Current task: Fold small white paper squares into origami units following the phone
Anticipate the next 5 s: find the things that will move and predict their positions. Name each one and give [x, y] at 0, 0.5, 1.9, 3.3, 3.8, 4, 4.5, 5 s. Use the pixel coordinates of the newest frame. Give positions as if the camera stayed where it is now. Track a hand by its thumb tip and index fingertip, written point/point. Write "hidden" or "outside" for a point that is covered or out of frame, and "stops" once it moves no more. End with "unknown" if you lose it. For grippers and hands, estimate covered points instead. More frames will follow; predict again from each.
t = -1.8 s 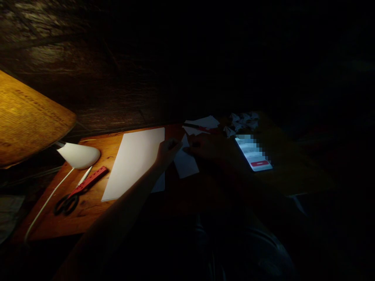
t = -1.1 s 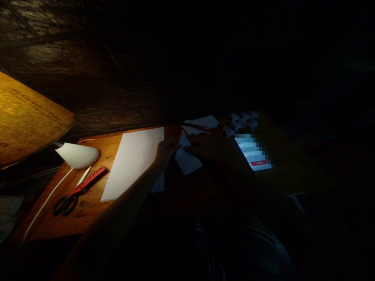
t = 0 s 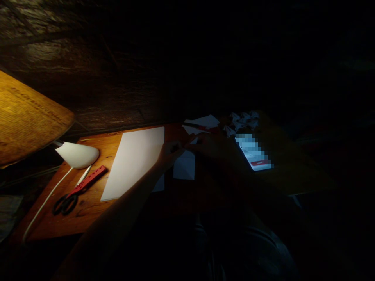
folded white origami paper: [186, 161] [185, 156] [187, 155] [188, 153] [188, 153] [189, 154] [185, 153] [186, 156]
left hand: [185, 150]/[180, 153] [180, 147]/[175, 151] [191, 156]/[187, 140] [181, 144]/[179, 143] [173, 139]/[177, 140] [177, 139]/[177, 139] [180, 144]/[176, 139] [184, 143]/[179, 146]
right hand: [184, 145]/[190, 147] [189, 137]/[195, 142] [192, 134]/[199, 140] [188, 147]/[186, 144] [188, 145]/[186, 143] [189, 145]/[187, 143] [187, 144]/[187, 145] [186, 145]/[189, 148]

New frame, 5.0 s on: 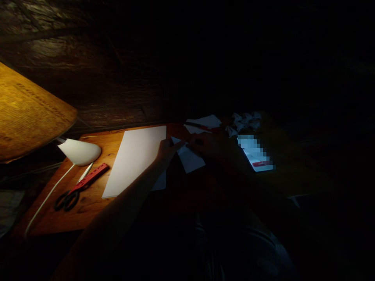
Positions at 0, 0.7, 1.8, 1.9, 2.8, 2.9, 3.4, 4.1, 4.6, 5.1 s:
left hand: [186, 142]/[181, 145] [175, 134]/[169, 145] [182, 139]/[176, 145] [179, 136]/[176, 143] [185, 142]/[182, 142] [187, 144]/[183, 140] [181, 137]/[183, 140] [189, 147]/[187, 144] [189, 147]/[186, 151] [184, 143]/[181, 148]
right hand: [188, 145]/[191, 148] [185, 147]/[191, 150] [188, 140]/[196, 145] [188, 140]/[195, 145] [185, 142]/[196, 147] [187, 139]/[197, 146] [192, 137]/[198, 140] [189, 138]/[193, 144] [187, 142]/[192, 145] [196, 132]/[202, 137]

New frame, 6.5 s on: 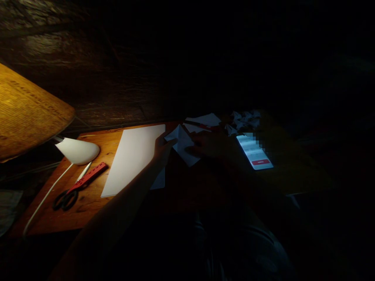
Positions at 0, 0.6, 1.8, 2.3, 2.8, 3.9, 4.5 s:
folded white origami paper: [183, 145] [184, 135] [189, 148] [187, 146] stops
left hand: [178, 140]/[175, 135] [176, 139]/[171, 134] [185, 142]/[183, 143] [181, 137]/[177, 144] [181, 136]/[177, 145] unknown
right hand: [189, 149]/[189, 148] [191, 136]/[195, 132] [188, 140]/[193, 144] [191, 140]/[193, 135] [190, 137]/[196, 138] [187, 139]/[192, 144] [187, 137]/[196, 144]

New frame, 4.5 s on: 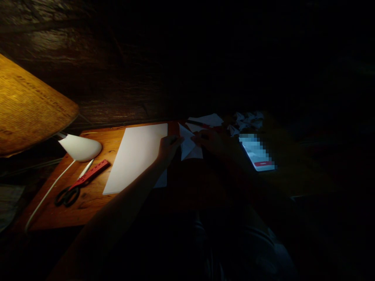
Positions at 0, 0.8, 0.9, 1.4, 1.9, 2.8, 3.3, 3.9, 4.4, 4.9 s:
folded white origami paper: [189, 145] [193, 158] [193, 158] [194, 160] [194, 161] [190, 161] [190, 155] [189, 150] [187, 148] [187, 147]
left hand: [185, 138]/[181, 144] [193, 148]/[189, 154] [193, 149]/[189, 153] [194, 151]/[188, 155] [196, 152]/[186, 156] [196, 152]/[185, 157] [192, 145]/[180, 153] [189, 142]/[185, 148] [185, 139]/[180, 146] [183, 138]/[178, 145]

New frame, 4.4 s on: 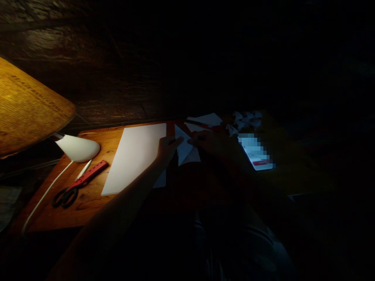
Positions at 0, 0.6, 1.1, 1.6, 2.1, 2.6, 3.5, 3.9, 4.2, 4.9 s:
left hand: [184, 139]/[179, 146] [182, 137]/[177, 145] [181, 137]/[175, 146] [187, 141]/[182, 146] [185, 141]/[181, 142] [175, 136]/[170, 140] [170, 131]/[168, 138] [180, 135]/[175, 140] [184, 139]/[180, 142] [187, 143]/[183, 143]
right hand: [188, 141]/[194, 145] [190, 140]/[194, 143] [192, 141]/[194, 142] [185, 145]/[194, 148] [185, 144]/[190, 148] [185, 144]/[188, 150] [185, 145]/[189, 150] [188, 144]/[191, 148] [188, 144]/[188, 147] [188, 143]/[190, 145]

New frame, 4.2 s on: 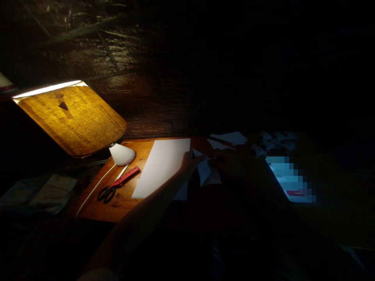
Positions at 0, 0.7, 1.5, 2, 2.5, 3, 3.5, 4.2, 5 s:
left hand: [208, 156]/[203, 157] [211, 159]/[206, 158] [210, 157]/[205, 157] [208, 154]/[202, 156] [210, 157]/[204, 157] [199, 149]/[192, 154] [198, 148]/[193, 152] [211, 160]/[206, 157] [204, 153]/[200, 153]

